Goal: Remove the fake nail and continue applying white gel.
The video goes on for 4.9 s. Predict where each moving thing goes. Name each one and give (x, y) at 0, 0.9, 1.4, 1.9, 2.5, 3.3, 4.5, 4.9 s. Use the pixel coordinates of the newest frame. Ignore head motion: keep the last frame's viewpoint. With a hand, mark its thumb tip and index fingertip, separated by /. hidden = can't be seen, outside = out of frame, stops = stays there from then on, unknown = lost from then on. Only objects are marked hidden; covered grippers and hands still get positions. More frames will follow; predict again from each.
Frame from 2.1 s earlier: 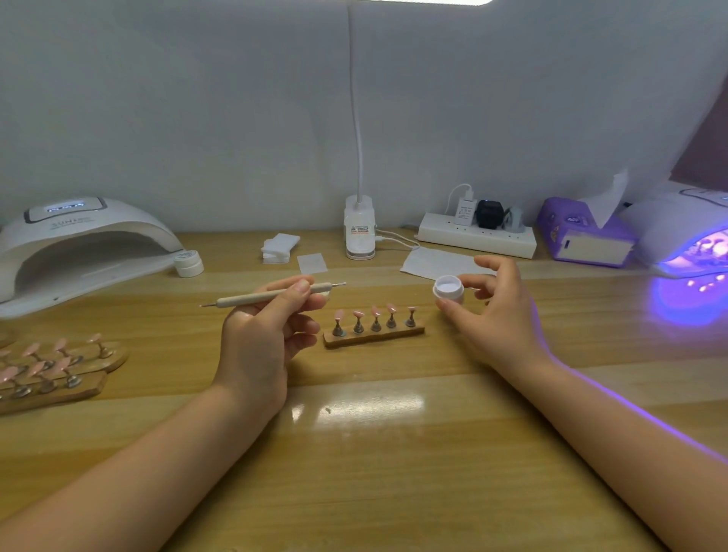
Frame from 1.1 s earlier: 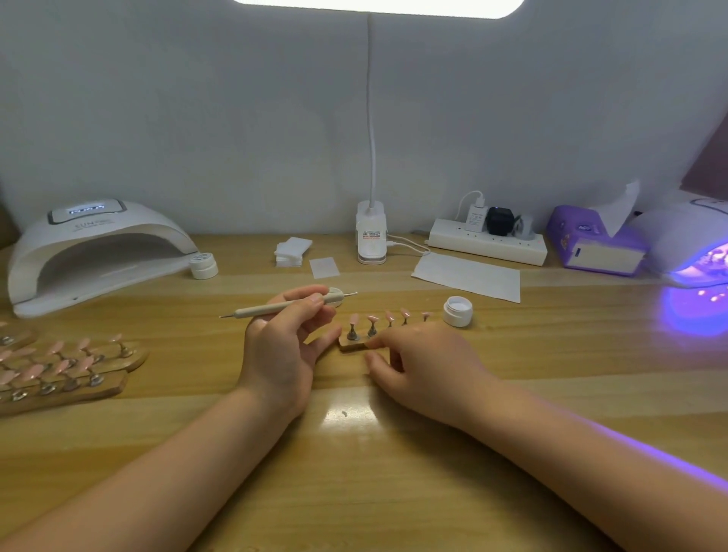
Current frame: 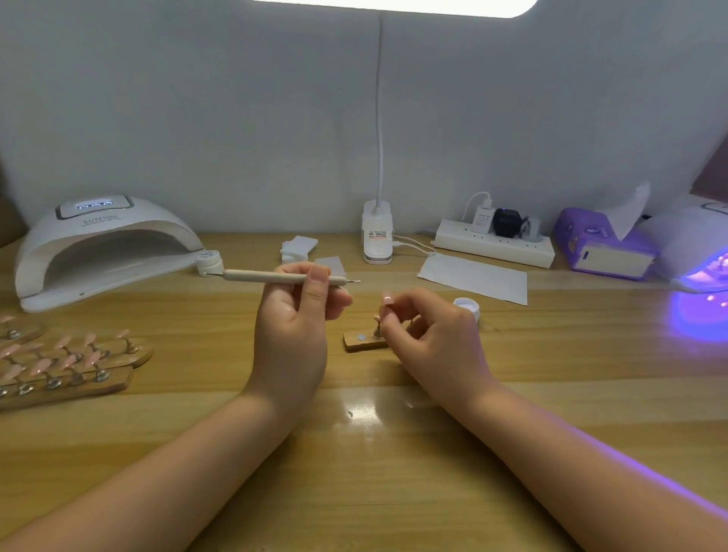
white double-ended dotting tool: (284, 278) (300, 304) (303, 310) stops
left hand: (319, 266)/(327, 271) (343, 292)/(348, 288) (342, 291)/(355, 279) (349, 297)/(360, 289) stops

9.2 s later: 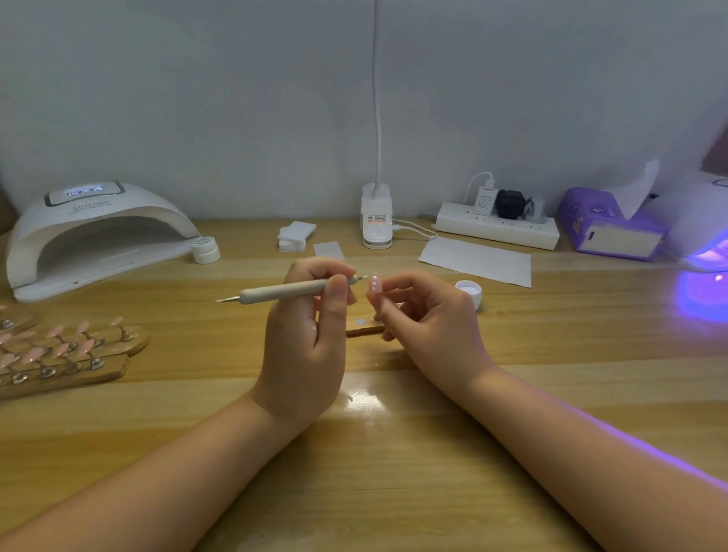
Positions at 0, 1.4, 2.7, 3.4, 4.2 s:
white double-ended dotting tool: (295, 289) (272, 278) (315, 241) (327, 237) (296, 225)
small open jar of white gel: (470, 294) (470, 294) (398, 279) (390, 289) (389, 288)
pink fake nail on metal peg: (375, 285) (359, 313) stops
left hand: (339, 274)/(353, 269) (305, 262)/(322, 260) (365, 240)/(371, 250) (370, 249)/(376, 263) (329, 219)/(347, 238)
right hand: (372, 294)/(370, 289) (455, 230)/(473, 260) (385, 300)/(402, 278) (377, 310)/(392, 287) (373, 311)/(393, 286)

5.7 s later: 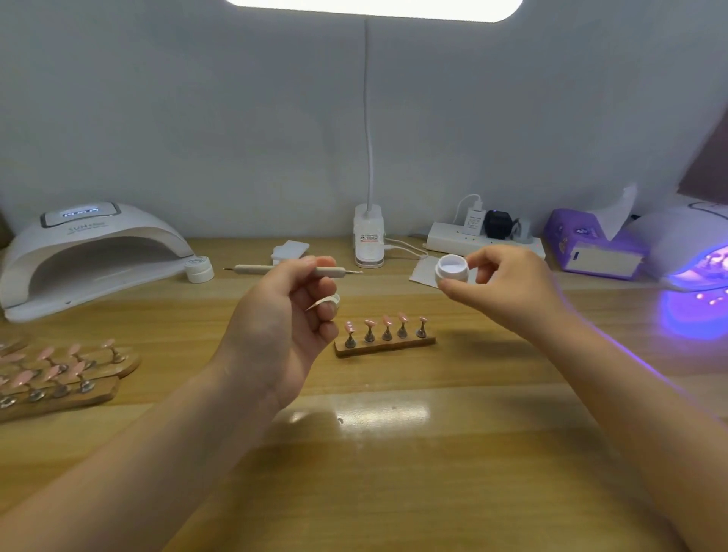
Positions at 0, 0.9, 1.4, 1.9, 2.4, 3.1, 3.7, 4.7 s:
white double-ended dotting tool: (295, 270) (291, 284) (286, 285) (282, 284) (285, 281) (274, 261) (282, 259) (286, 262)
small open jar of white gel: (452, 271) (458, 313) (458, 313) (459, 313) (459, 313) hidden hidden hidden
pink fake nail on metal peg: (370, 331) (370, 331) (370, 331) (370, 330) (366, 330) (390, 291) (375, 285) (373, 287)
left hand: (316, 258)/(335, 263) (316, 276)/(332, 277) (311, 276)/(325, 277) (310, 275)/(324, 274) (313, 272)/(326, 271) (309, 257)/(330, 256) (338, 252)/(351, 258) (340, 255)/(356, 259)
right hand: (437, 281)/(456, 268) (447, 320)/(460, 311) (373, 325)/(380, 326) (368, 332)/(371, 332) (363, 324)/(368, 331) (383, 297)/(382, 303) (376, 289)/(373, 281) (373, 292)/(371, 279)

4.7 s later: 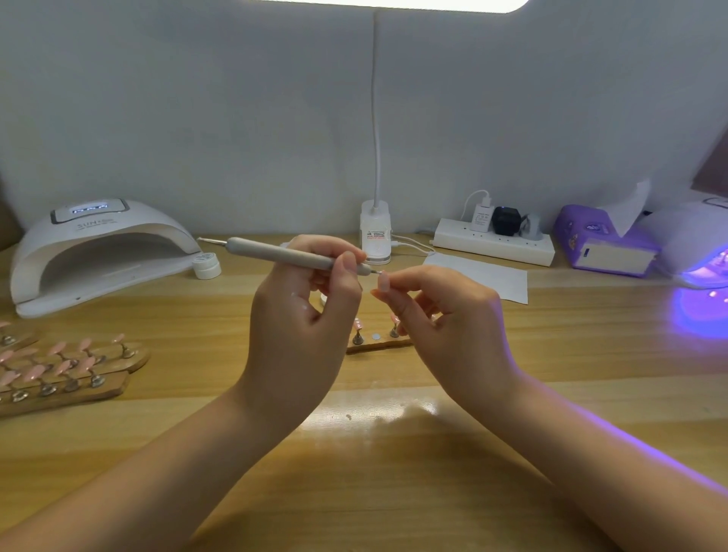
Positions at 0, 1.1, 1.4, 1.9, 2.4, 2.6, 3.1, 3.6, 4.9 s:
left hand: (350, 251)/(366, 255) (340, 243)/(356, 245) (345, 250)/(361, 256) (348, 260)/(363, 265) (345, 259)/(363, 263) (341, 250)/(359, 256) (345, 260)/(361, 264) (346, 261)/(361, 269) (330, 247)/(351, 259)

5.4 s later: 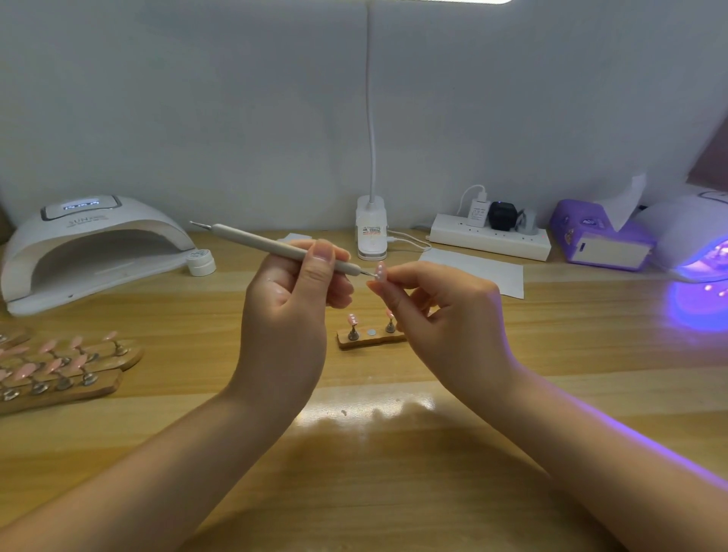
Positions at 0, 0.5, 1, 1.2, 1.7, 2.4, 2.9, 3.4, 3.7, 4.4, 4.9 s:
white double-ended dotting tool: (286, 249) (288, 251) (277, 244) (283, 256) (287, 257) (289, 259) (248, 251) (274, 286) stops
pink fake nail on metal peg: (380, 273) (379, 273) (380, 273) (383, 272) (381, 272) (381, 273) (385, 268) (373, 314) (369, 323) stops
left hand: (322, 245)/(346, 256) (327, 243)/(347, 257) (319, 237)/(341, 246) (339, 248)/(355, 254) (343, 252)/(355, 258) (343, 251)/(355, 258) (287, 241)/(309, 240) (305, 277)/(318, 280) stops
right hand: (379, 283)/(376, 275) (378, 283)/(375, 275) (379, 283)/(376, 275) (380, 278)/(377, 276) (379, 280)/(379, 276) (379, 282)/(376, 274) (382, 281)/(379, 271) (372, 318)/(370, 318) (368, 323)/(365, 324) (433, 270)/(438, 291) (451, 320)/(463, 286)

